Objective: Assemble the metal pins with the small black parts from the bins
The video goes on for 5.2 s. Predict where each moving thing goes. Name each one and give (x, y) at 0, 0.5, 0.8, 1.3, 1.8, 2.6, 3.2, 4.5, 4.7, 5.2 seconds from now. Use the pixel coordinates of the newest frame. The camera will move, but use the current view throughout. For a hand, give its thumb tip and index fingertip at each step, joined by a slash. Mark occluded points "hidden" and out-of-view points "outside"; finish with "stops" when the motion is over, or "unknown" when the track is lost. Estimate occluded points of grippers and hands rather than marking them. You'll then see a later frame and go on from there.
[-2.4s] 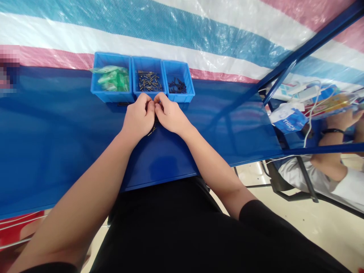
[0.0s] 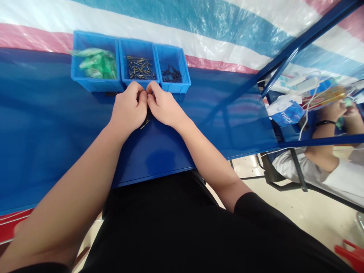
left hand: (143, 92)/(145, 98) (142, 93)/(145, 97) (142, 93)/(145, 97) (146, 92)/(145, 98) (143, 93)/(145, 98) (143, 93)/(146, 98) (140, 91)/(144, 91) (135, 80)/(134, 98) (137, 79)/(134, 99) (141, 85)/(144, 87)
right hand: (149, 94)/(146, 96) (148, 94)/(147, 99) (149, 94)/(147, 96) (149, 95)/(146, 96) (150, 95)/(145, 96) (148, 95)/(146, 96) (147, 93)/(144, 91) (138, 95)/(135, 90) (141, 91)/(136, 90) (145, 86)/(141, 80)

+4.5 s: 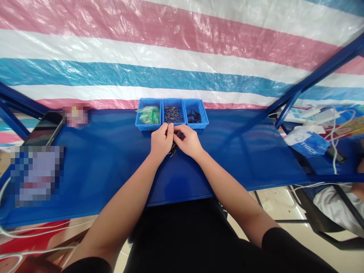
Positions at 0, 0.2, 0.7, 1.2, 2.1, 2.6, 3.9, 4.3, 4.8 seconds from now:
small black part: hidden hidden hidden (175, 124) (175, 126) (174, 125) (177, 125) (184, 120) (191, 118)
left hand: (172, 125)/(169, 135) (173, 124)/(169, 136) (175, 127)/(176, 127) (174, 128)/(174, 125) (173, 127)/(172, 135) (172, 124)/(171, 136) (173, 125)/(173, 130) stops
right hand: (173, 134)/(170, 130) (175, 131)/(171, 130) (178, 128)/(175, 124) (177, 125)/(177, 126) (178, 124)/(178, 136) (177, 126)/(178, 136) (178, 124)/(176, 130) (185, 120)/(184, 119) (191, 119)/(190, 118)

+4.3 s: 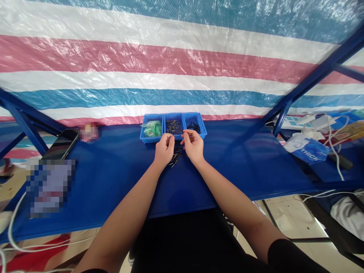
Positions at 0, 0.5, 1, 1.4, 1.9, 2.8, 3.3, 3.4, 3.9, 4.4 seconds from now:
right hand: (185, 133)/(183, 131) (190, 131)/(189, 130) (175, 152)/(175, 151) (177, 150)/(176, 151) (177, 149)/(176, 150) (178, 150)/(174, 148) (179, 149)/(175, 148) (179, 149)/(175, 148) (183, 144)/(178, 139) (181, 142)/(178, 138)

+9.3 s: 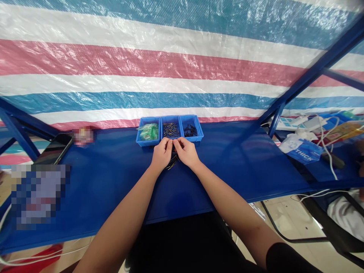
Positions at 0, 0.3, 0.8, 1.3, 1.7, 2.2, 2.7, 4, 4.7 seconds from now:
small black part: hidden hidden hidden (174, 141) (174, 140) (175, 139) (175, 140) (183, 136) (181, 137)
left hand: (171, 141)/(171, 147) (171, 141)/(171, 147) (172, 141)/(172, 145) (171, 143)/(172, 142) (173, 142)/(172, 139) (172, 142)/(173, 141) (172, 142)/(175, 141) (171, 142)/(173, 145) (172, 142)/(174, 146)
right hand: (175, 140)/(174, 146) (175, 141)/(174, 146) (175, 142)/(174, 145) (175, 144)/(174, 144) (175, 143)/(174, 142) (175, 141)/(174, 142) (175, 139)/(176, 142) (184, 133)/(182, 140) (181, 135)/(181, 137)

